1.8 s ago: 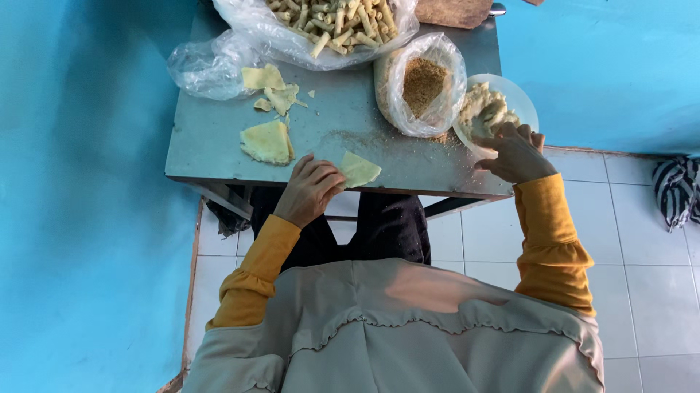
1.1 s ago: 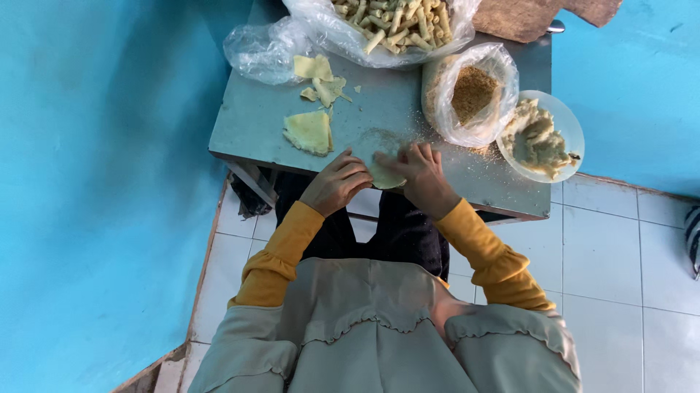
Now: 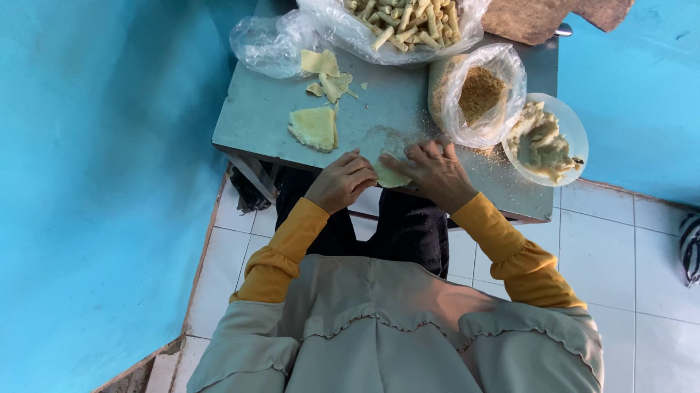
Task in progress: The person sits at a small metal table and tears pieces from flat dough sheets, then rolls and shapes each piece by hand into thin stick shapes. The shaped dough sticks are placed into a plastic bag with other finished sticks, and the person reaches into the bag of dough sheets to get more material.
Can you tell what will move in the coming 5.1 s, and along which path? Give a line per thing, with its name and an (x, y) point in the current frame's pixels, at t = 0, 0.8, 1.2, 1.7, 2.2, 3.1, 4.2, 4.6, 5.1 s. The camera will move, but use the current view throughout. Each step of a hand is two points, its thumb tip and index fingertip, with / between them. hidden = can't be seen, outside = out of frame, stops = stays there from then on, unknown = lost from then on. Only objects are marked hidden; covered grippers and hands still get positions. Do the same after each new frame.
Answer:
right hand: (399, 189)/(382, 158) (394, 179)/(381, 153) (406, 177)/(383, 159) (404, 178)/(397, 151) (497, 111)/(489, 98) (443, 107)/(454, 88) (406, 185)/(400, 166) (397, 182)/(398, 148) (397, 178)/(398, 142)

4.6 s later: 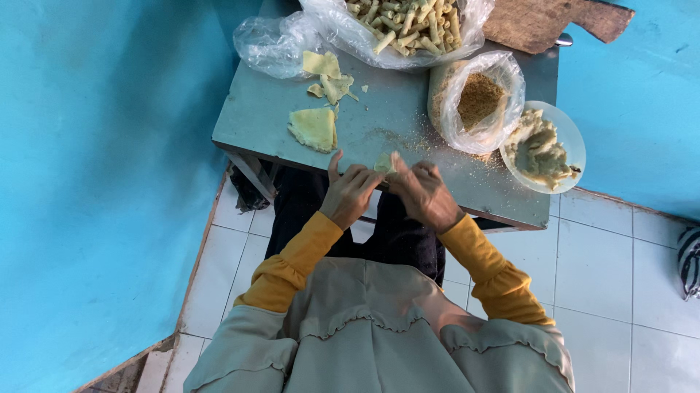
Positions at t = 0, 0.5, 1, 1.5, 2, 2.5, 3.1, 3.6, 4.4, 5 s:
thin dough wrapper piece: hidden hidden hidden hidden hidden hidden (332, 113) (356, 142) (396, 173) (401, 173)
left hand: (373, 181)/(381, 174) (375, 181)/(379, 172) (373, 173)/(376, 168) (378, 180)/(379, 156) (312, 134)/(300, 103) (312, 128)/(305, 109) (315, 118)/(334, 112) (353, 137)/(350, 118) (374, 192)/(374, 183) (382, 191)/(385, 181)
right hand: (393, 186)/(395, 153) (394, 182)/(395, 146) (397, 163)/(393, 124) (398, 181)/(387, 150) (390, 135)/(379, 96) (323, 130)/(322, 77) (339, 127)/(349, 89) (380, 132)/(383, 110) (490, 189)/(489, 153) (523, 204)/(522, 174)

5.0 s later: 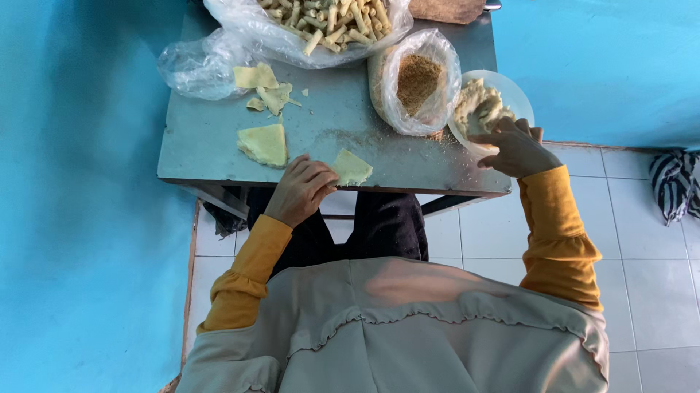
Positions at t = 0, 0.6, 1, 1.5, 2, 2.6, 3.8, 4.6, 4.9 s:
thin dough wrapper piece: (350, 168) (342, 168) (333, 168) (337, 168) (340, 168) (328, 166) (333, 165) (335, 160) (338, 166)
left hand: (335, 190)/(335, 179) (327, 185)/(324, 181) (324, 184)/(318, 179) (323, 184)/(318, 182) (325, 184)/(321, 180) (322, 180)/(316, 175) (331, 182)/(330, 172) (332, 178)/(332, 170) (337, 164)/(330, 159)
right hand: (480, 173)/(473, 143) (379, 168)/(353, 145) (349, 176)/(339, 152) (422, 98)/(405, 99) (394, 64)/(401, 33) (335, 175)/(328, 158) (347, 185)/(343, 140) (341, 172)/(340, 148) (340, 160)/(330, 126)

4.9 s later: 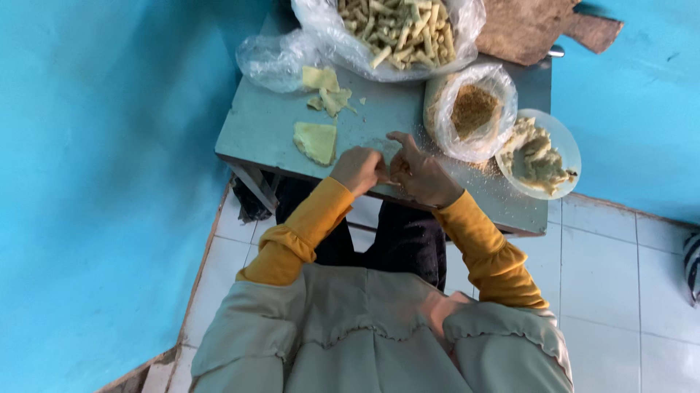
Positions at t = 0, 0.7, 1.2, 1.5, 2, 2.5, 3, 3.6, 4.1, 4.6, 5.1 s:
small stack of cut dough sheets: (315, 142) (315, 142) (315, 142) (321, 141) (309, 140) (301, 139) (298, 138) (309, 144) (315, 144) stops
thin dough wrapper piece: (388, 178) (388, 174) (385, 159) (385, 159) hidden hidden hidden hidden hidden hidden hidden
thin dough wrapper piece: hidden hidden hidden hidden hidden hidden hidden hidden (370, 130) (379, 165) (384, 180)
left hand: (385, 176)/(379, 170) (376, 192)/(377, 176) (368, 161)/(354, 123) (310, 134)/(306, 112) (285, 126)/(290, 111) (291, 128)/(287, 111) (291, 130)/(285, 118) (302, 131)/(291, 114) (305, 130)/(306, 123) (370, 156)/(378, 160) (380, 169)/(377, 165)
right hand: (393, 173)/(390, 138) (397, 177)/(399, 155) (408, 175)/(393, 138) (395, 156)/(388, 121) (324, 137)/(323, 104) (307, 135)/(308, 99) (306, 135)/(316, 90) (310, 132)/(316, 89) (378, 126)/(388, 95) (393, 160)/(406, 128) (388, 179)/(403, 148)

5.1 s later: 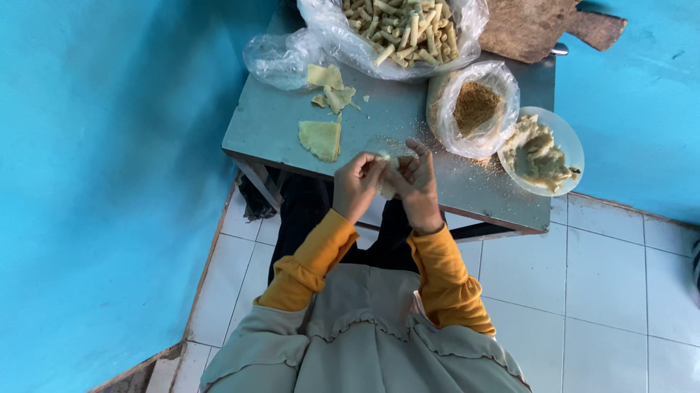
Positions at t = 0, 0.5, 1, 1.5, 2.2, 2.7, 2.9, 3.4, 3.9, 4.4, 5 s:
small stack of cut dough sheets: (319, 140) (332, 136) (370, 134) (362, 132) stops
thin dough wrapper piece: (387, 175) (399, 159) (402, 171) (409, 169) (409, 171) (401, 168) (400, 169) (406, 170) (403, 168) (404, 168) (398, 164)
left hand: (383, 164)/(380, 160) (334, 137)/(319, 121) (361, 125)/(353, 103) (396, 194)/(394, 179) (387, 199)/(390, 178) (384, 196)/(385, 175) (383, 198)/(386, 177) (391, 170)/(385, 168) (380, 168)/(382, 163) (385, 172)/(390, 165) (392, 176)/(394, 171)
right hand: (391, 173)/(406, 144) (407, 163)/(407, 158) (429, 171)/(433, 146) (541, 183)/(529, 152) (527, 192)/(528, 166) (408, 177)/(403, 149) (413, 179)/(397, 156) (462, 99)/(465, 81) (465, 102)/(455, 99) (425, 168)/(430, 145) (412, 178)/(414, 146)

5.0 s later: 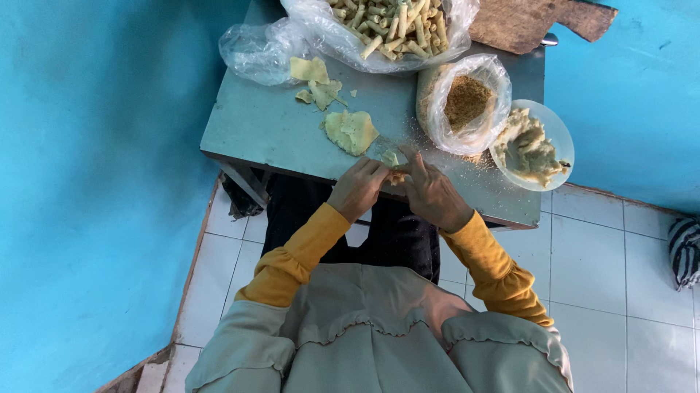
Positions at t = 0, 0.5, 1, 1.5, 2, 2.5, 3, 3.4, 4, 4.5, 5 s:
thin dough wrapper piece: (390, 166) (395, 170) (394, 165) (395, 161) (385, 145) hidden hidden hidden hidden hidden hidden
thin dough wrapper piece: hidden hidden hidden hidden hidden hidden (402, 117) (394, 167) (402, 173) (397, 178) (392, 176)
left hand: (384, 178)/(386, 173) (381, 183)/(388, 170) (390, 161)/(381, 156) (379, 178)/(382, 163) (359, 148)/(356, 118) (335, 125)/(334, 102) (338, 128)/(337, 106) (363, 149)/(374, 136) (391, 205)/(383, 184) (385, 197)/(382, 184) (381, 196)/(376, 185)
right hand: (405, 181)/(407, 148) (403, 166)/(396, 134) (396, 160)/(395, 123) (399, 162)/(401, 132) (390, 155)/(391, 116) (387, 86)/(380, 58) (413, 105)/(419, 87) (438, 178)/(424, 163) (498, 195)/(512, 170) (393, 195)/(393, 159) (411, 175)/(403, 157)

